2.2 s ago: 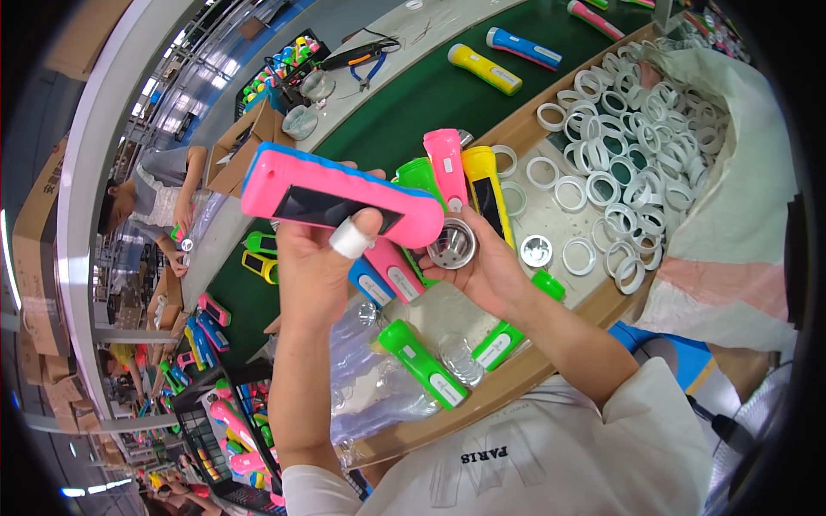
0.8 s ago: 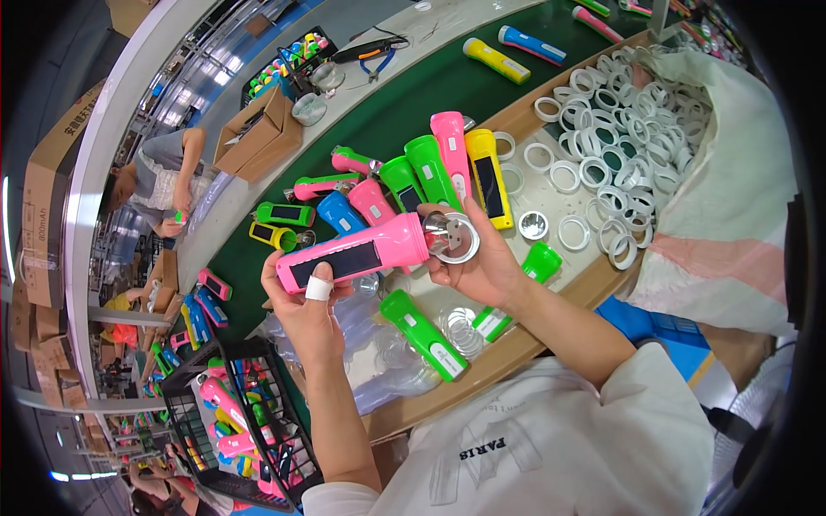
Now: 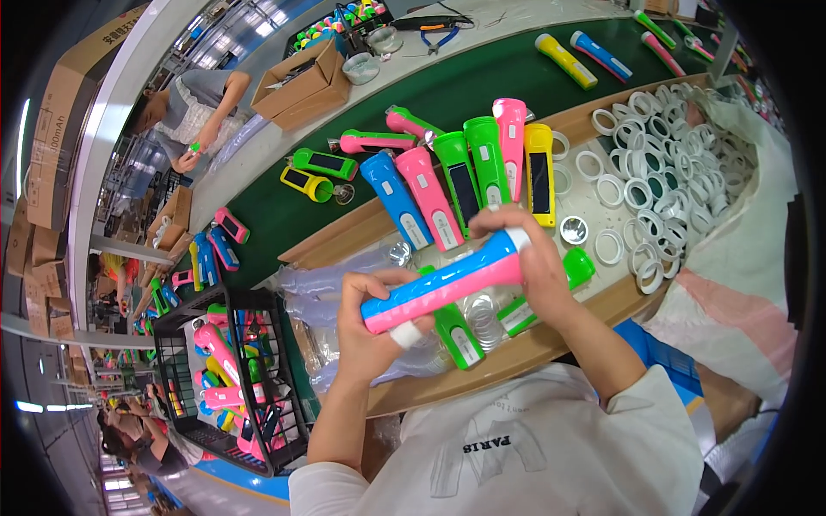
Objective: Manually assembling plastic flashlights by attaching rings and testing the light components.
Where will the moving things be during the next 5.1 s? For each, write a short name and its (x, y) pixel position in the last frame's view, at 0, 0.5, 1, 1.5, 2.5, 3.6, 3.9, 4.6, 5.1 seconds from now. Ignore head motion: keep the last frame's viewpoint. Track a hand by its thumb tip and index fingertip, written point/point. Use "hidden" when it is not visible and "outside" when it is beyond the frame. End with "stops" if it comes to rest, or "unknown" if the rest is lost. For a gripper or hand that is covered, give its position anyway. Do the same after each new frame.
pink and blue flashlight: (445, 281) (435, 305) (470, 284) (494, 320) (433, 276) (332, 178) stops
white plastic ring: (519, 241) (499, 266) (520, 246) (515, 247) (443, 213) (306, 171) stops
white plastic ring: hidden hidden hidden hidden hidden (592, 178) (589, 192) (506, 234) (492, 251)
left hand: (430, 320)/(385, 294) (431, 339)/(418, 310) (415, 310)/(427, 297) (461, 344)/(481, 309) (420, 308)/(438, 292) (375, 253)/(373, 240) (356, 253)/(353, 243) (470, 345)/(463, 322) (432, 385)/(434, 344)
right hand: (520, 257)/(480, 234) (508, 259)/(472, 246) (531, 245)/(489, 225) (514, 234)/(486, 236) (552, 206)/(555, 194) (566, 198)/(570, 187) (577, 210)/(583, 203) (502, 265)/(500, 203) (492, 279)/(490, 214)

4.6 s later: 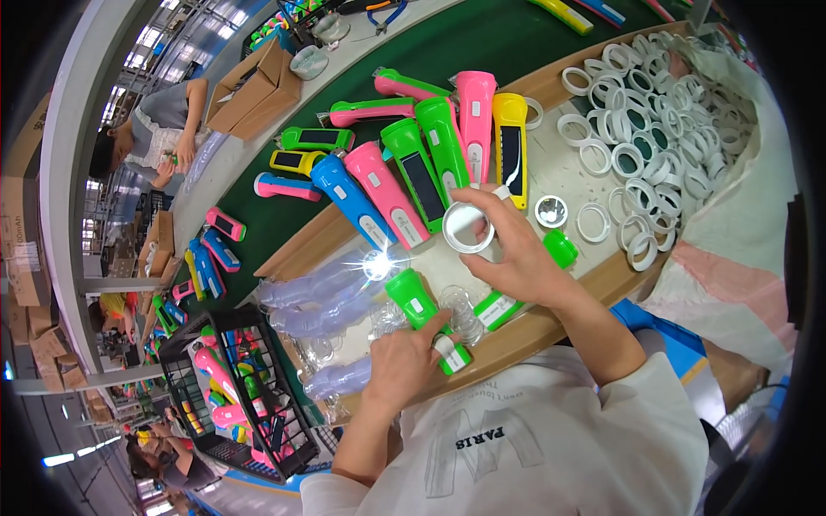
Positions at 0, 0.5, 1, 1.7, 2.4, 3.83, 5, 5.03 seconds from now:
green and yellow flashlight: (426, 319) (398, 336) (363, 353) (415, 407) (425, 357) (480, 367) (460, 291) (456, 277)
white plastic ring: (469, 227) (455, 251) (446, 275) (478, 395) hidden (496, 313) (480, 220) (475, 203)
left hand: (451, 341)/(442, 317) (406, 395)/(401, 357) (333, 378)/(344, 326) (393, 419)/(411, 380) (415, 401)/(435, 369) (484, 405)/(482, 352) (452, 323)/(470, 295) (441, 304)/(462, 282)
right hand: (470, 260)/(457, 195) (460, 276)/(447, 209) (451, 303)/(434, 246) (454, 403)/(428, 377) (455, 323)/(439, 319) (490, 330)/(494, 293) (515, 216)/(506, 208) (518, 214)/(517, 204)

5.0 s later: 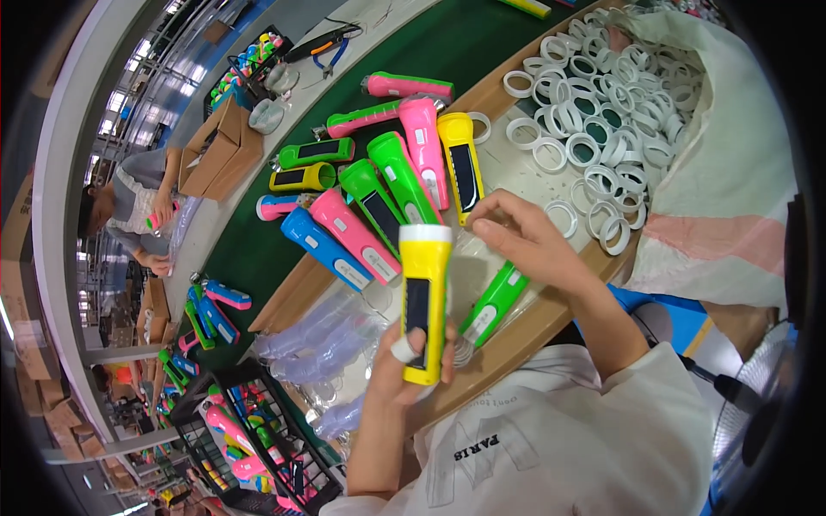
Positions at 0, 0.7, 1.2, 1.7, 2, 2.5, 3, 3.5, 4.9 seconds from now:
green and yellow flashlight: (423, 304) (526, 1) stops
green and yellow flashlight: (497, 301) (497, 301) (497, 301) (497, 301) (497, 301) (497, 301) (497, 301) (452, 289) (369, 352)
green and pink flashlight: (409, 86) (411, 88) (326, 120) (337, 205) stops
white plastic ring: (426, 233) (456, 6) hidden hidden hidden hidden hidden hidden hidden
white plastic ring: hidden hidden hidden hidden (511, 120) (486, 194) (411, 251) (460, 164) (428, 295)
silver reflector cup: hidden hidden hidden (490, 198) (505, 207) (505, 207) (505, 207) hidden hidden
left hand: (419, 332)/(439, 307) (424, 106)/(432, 77) (332, 143)/(337, 111) (369, 308)/(357, 290) (376, 315)/(369, 299) (380, 329)/(371, 307) (386, 280)/(369, 264) (445, 346)/(428, 292) (355, 397)/(341, 349)
right hand: (478, 231)/(477, 222) (498, 240)/(503, 221) (497, 224)/(507, 219) (493, 182)/(505, 168) (493, 155)/(495, 133) (495, 223)/(494, 205) (426, 278)/(402, 218) (460, 193)/(464, 135) (445, 318)/(398, 264)

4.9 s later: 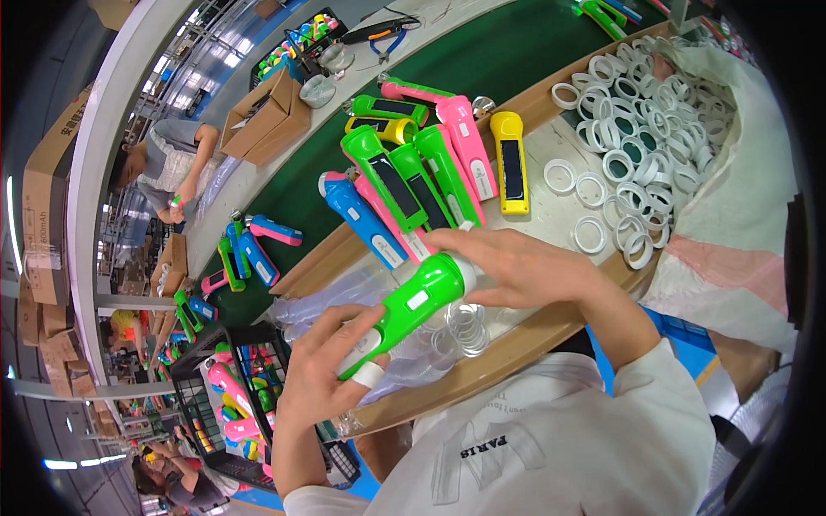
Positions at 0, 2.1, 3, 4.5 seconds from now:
green and yellow flashlight: (407, 310) (486, 333) (493, 318) (489, 30)
white plastic ring: (463, 272) (500, 294) (514, 273) hidden
white plastic ring: (560, 177) (560, 177) (560, 177) (537, 189)
left hand: (375, 363)/(372, 312) (501, 368)/(479, 329) (506, 356)/(485, 323) (420, 317)/(426, 305)
right hand: (475, 298)/(440, 238) (491, 305)/(502, 281) (500, 291)/(510, 271) (536, 211)/(531, 172)

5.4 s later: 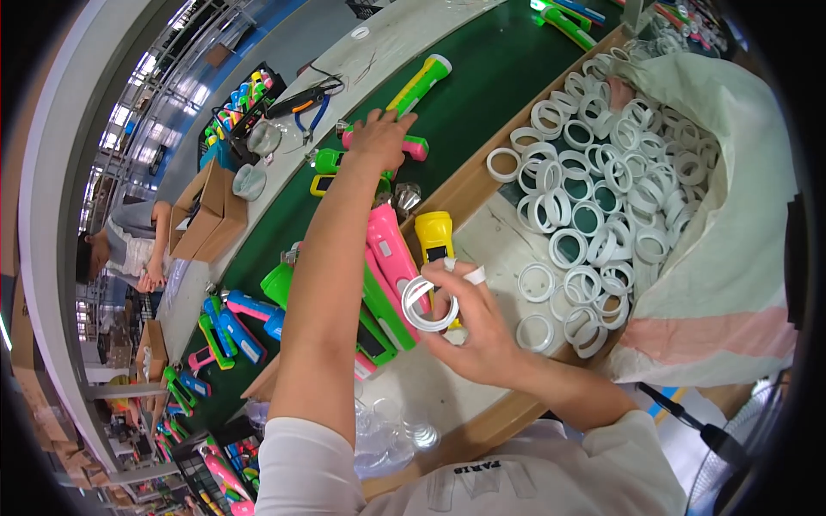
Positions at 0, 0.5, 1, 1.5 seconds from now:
green and pink flashlight: (386, 143) (309, 247) (194, 350) outside
white plastic ring: (430, 303) (420, 314) (391, 359) (362, 418)
left hand: (389, 150)/(408, 116) (301, 249)/(319, 225) (206, 344)/(189, 300) (300, 492)/(274, 454)
right hand: (431, 328)/(427, 272) (429, 324)/(420, 274) (404, 357)/(396, 290) (386, 408)/(368, 356)

